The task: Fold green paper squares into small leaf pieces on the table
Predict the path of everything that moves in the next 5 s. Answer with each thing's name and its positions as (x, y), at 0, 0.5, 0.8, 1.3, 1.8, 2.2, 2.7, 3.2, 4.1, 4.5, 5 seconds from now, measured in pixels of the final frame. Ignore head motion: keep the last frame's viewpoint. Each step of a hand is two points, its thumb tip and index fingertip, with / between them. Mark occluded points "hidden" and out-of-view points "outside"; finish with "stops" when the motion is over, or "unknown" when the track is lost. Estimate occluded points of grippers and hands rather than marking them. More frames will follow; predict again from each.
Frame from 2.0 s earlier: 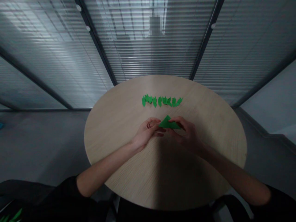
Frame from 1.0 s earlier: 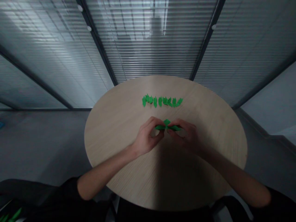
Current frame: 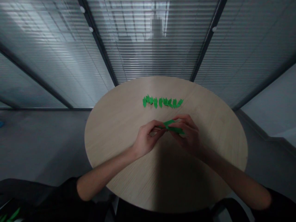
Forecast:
left hand: (166, 131)/(165, 129) (166, 131)/(164, 130) (167, 132)/(164, 130) (165, 131)/(163, 130) (165, 132)/(162, 132) (168, 132)/(164, 130) (170, 134)/(165, 126) (169, 131)/(169, 127) (169, 130)/(171, 126) stops
right hand: (171, 130)/(168, 128) (171, 129)/(171, 129) (170, 129)/(170, 129) (171, 130)/(171, 130) (171, 130)/(172, 130) (171, 130)/(173, 131) (171, 130)/(173, 131) (171, 129)/(172, 130) (172, 128)/(175, 130) stops

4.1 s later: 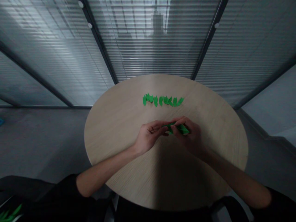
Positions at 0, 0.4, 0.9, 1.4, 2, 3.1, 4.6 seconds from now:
green folded paper: (173, 128) (172, 128) (172, 129) (173, 128) (172, 127) (171, 127) (167, 125)
left hand: (169, 128)/(171, 125) (170, 129)/(172, 124) (169, 128)/(172, 124) (169, 128)/(173, 124) (168, 128)/(172, 123) (168, 128)/(169, 123) (164, 124)/(161, 121)
right hand: (172, 127)/(175, 128) (172, 127)/(175, 128) (172, 127)/(176, 128) (173, 126)/(177, 128) (173, 126)/(176, 127) (171, 127)/(173, 127) (176, 131)/(170, 122)

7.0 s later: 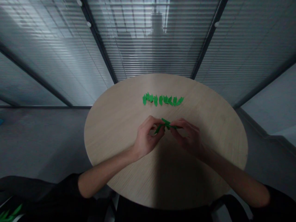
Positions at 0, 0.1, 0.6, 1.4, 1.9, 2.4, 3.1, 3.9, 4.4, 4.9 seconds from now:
green folded paper: (166, 125) (166, 125) (161, 128) (159, 128) (158, 128) (158, 129) (157, 127) (157, 128) stops
right hand: (172, 129)/(170, 128) (172, 128)/(172, 128) (169, 130)/(172, 130) (170, 129)/(171, 129) (169, 129)/(172, 129) (169, 128)/(168, 128) (170, 125)/(168, 131) (167, 130)/(167, 129) (167, 129)/(167, 131) (166, 131)/(167, 133)

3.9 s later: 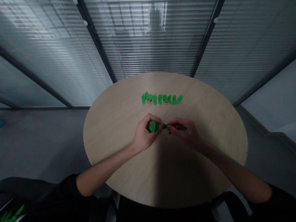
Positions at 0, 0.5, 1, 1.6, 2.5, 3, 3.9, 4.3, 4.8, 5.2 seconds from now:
green folded paper: (156, 126) (156, 127) (158, 128) (160, 128) (163, 129) (165, 128) (167, 127) (166, 125) stops
left hand: (164, 125)/(159, 125) (162, 126)/(159, 125) (163, 129)/(161, 127) (163, 130)/(162, 124) (165, 138)/(168, 123) (164, 132)/(168, 122) (167, 128)/(163, 126) (165, 128)/(163, 125) (164, 125)/(163, 125) (164, 125)/(163, 125)
right hand: (166, 128)/(166, 128) (166, 127)/(166, 130) (165, 129)/(167, 131) (166, 129)/(167, 131) (167, 129)/(167, 130) (166, 128)/(168, 129) (174, 123)/(169, 131) (168, 129)/(168, 132) (169, 129)/(167, 129) (170, 126)/(167, 130)

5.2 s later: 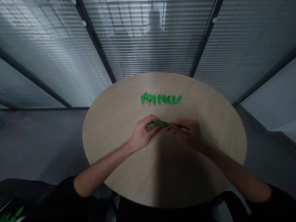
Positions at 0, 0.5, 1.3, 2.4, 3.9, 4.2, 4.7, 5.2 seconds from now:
left hand: (164, 125)/(162, 126) (164, 126)/(163, 127) (165, 124)/(162, 128) (161, 124)/(165, 121) (160, 127)/(164, 119) (159, 126)/(160, 117) (158, 126)/(159, 120) (157, 127)/(158, 121)
right hand: (169, 126)/(167, 130) (169, 126)/(168, 130) (168, 127)/(168, 131) (171, 123)/(166, 123) (174, 119)/(172, 128) (174, 118)/(173, 128) (175, 119)/(174, 128) (174, 121)/(172, 127)

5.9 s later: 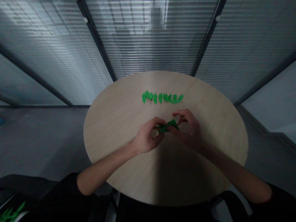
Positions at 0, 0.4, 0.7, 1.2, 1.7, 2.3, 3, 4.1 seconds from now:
left hand: (161, 134)/(166, 126) (167, 129)/(166, 122) (167, 125)/(165, 128) (167, 123)/(166, 129) (167, 124)/(164, 128) (166, 130)/(166, 122) (162, 126)/(163, 121) (164, 125)/(166, 124)
right hand: (169, 127)/(172, 117) (170, 124)/(172, 126) (169, 125)/(170, 129) (172, 122)/(172, 128) (169, 125)/(171, 130) (171, 120)/(169, 124) (167, 128)/(167, 119) (170, 125)/(168, 123)

